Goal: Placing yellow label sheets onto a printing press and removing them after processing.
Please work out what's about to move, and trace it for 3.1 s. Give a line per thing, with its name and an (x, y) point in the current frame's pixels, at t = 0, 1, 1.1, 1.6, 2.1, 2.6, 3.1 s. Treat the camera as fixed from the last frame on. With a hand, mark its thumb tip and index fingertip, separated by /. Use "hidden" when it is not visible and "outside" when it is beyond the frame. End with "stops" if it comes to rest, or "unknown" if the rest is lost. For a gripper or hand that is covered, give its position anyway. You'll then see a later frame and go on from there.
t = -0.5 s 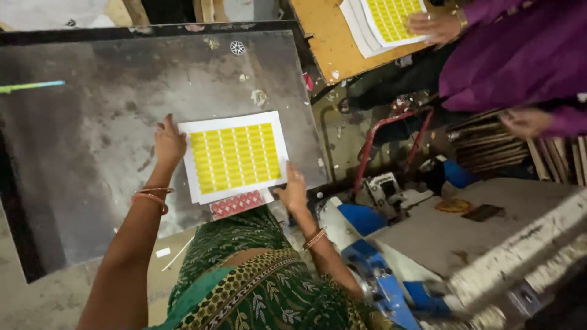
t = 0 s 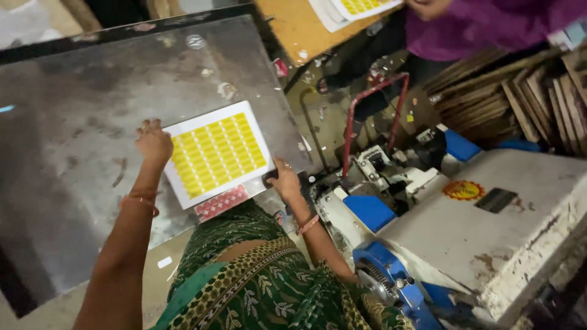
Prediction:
yellow label sheet: hidden (447, 170) (418, 123) (273, 138) (206, 149) (215, 149) (215, 149)
left hand: (169, 135)/(162, 123) (275, 179)/(275, 164) (278, 175)/(278, 161) (219, 141)/(214, 152) (155, 139)/(145, 123) (163, 139)/(156, 123) (265, 161)/(267, 144)
right hand: (269, 182)/(277, 156) (398, 173)/(423, 170) (361, 175)/(387, 157) (255, 176)/(250, 156) (254, 178)/(264, 151) (267, 180)/(276, 157) (536, 264)/(512, 260)

